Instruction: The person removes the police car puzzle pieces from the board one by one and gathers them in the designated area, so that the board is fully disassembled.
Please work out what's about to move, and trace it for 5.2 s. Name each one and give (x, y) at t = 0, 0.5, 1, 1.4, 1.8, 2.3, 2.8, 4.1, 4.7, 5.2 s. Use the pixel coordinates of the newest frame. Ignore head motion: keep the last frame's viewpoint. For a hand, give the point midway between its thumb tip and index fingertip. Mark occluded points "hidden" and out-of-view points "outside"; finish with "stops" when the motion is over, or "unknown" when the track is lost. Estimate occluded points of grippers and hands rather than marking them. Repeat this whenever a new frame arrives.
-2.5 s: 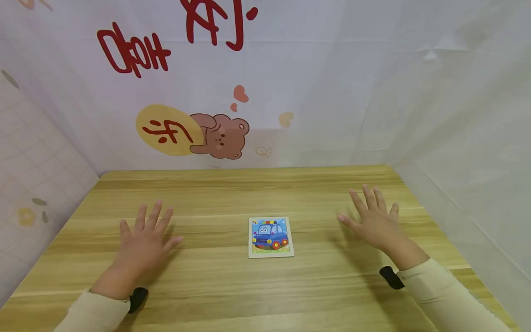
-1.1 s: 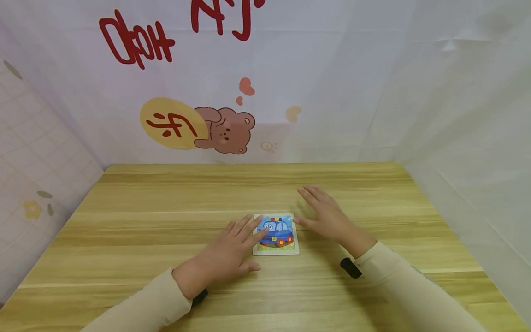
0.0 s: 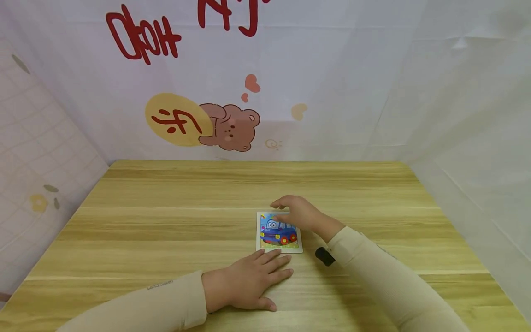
light blue corner puzzle piece with yellow mark: (265, 219) (265, 219) (265, 219) (264, 219) (264, 219) (265, 217) (266, 216) (300, 211) (310, 215) (313, 216)
right hand: (271, 214) (266, 216) (265, 219) (262, 220) (263, 219) (262, 218) (263, 216) (299, 206) (309, 211) (312, 214)

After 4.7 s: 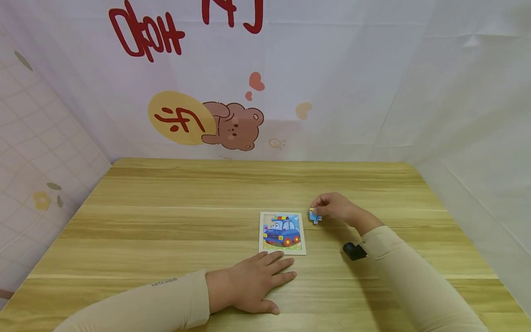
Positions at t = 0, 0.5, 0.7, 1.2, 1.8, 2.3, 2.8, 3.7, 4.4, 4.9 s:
right hand: (313, 212) (316, 215) (316, 215) (316, 215) (316, 216) (316, 216) (311, 210) (286, 212) (280, 220) (278, 221)

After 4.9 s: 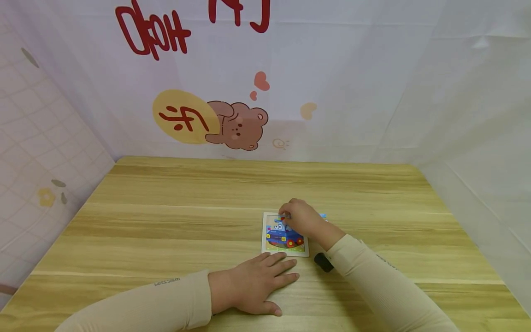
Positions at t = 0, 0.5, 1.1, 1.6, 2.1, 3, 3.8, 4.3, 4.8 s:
puzzle piece with police roof lights: (283, 219) (282, 219) (282, 219) (282, 219) (282, 219) (294, 213) (328, 213) (339, 217) (343, 219)
right hand: (281, 222) (281, 221) (282, 220) (282, 219) (282, 219) (295, 207) (328, 207) (338, 212) (341, 215)

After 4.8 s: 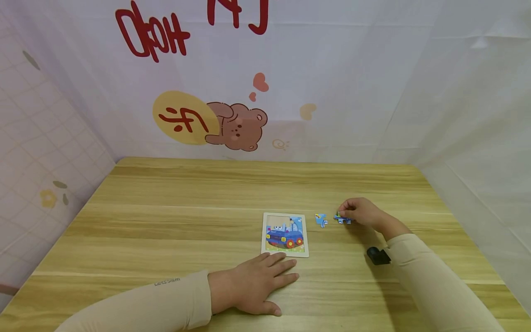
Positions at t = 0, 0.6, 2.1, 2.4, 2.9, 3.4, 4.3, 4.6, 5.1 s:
right hand: (340, 215) (340, 216) (327, 208) (317, 209) (304, 215) (295, 223) (294, 230) stops

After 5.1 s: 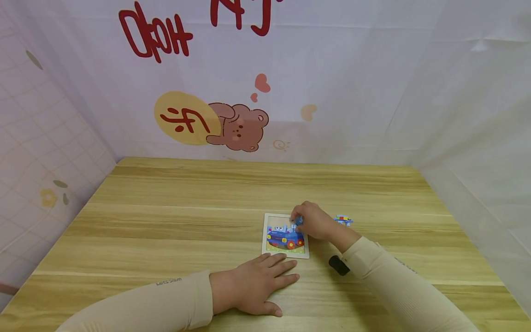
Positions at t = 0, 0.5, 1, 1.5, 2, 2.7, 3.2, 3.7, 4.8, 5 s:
light blue corner puzzle piece with white cloud: (298, 221) (297, 222) (296, 221) (298, 217) (317, 209) (353, 206) (364, 213) (365, 218) stops
right hand: (294, 228) (293, 226) (294, 224) (296, 218) (315, 207) (350, 204) (361, 211) (363, 218) (364, 219) (364, 214)

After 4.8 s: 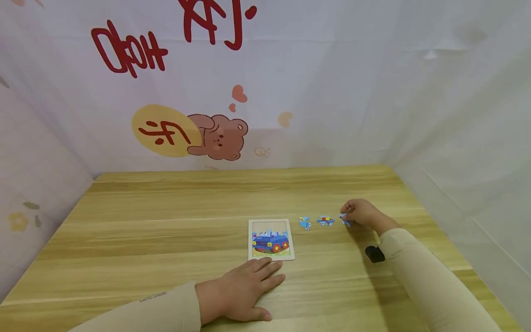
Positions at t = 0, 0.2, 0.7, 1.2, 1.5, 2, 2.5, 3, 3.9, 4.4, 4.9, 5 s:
blue puzzle piece with yellow headlight: (257, 241) (257, 241) (257, 241) (257, 241) (257, 241) (257, 241) (257, 240) (258, 240) (258, 237) (274, 224) (289, 224) (293, 223)
right hand: (345, 218) (343, 213) (326, 201) (293, 207) (275, 216) (259, 229) (256, 236) (254, 237) (256, 231) (272, 220) (287, 219) (291, 220)

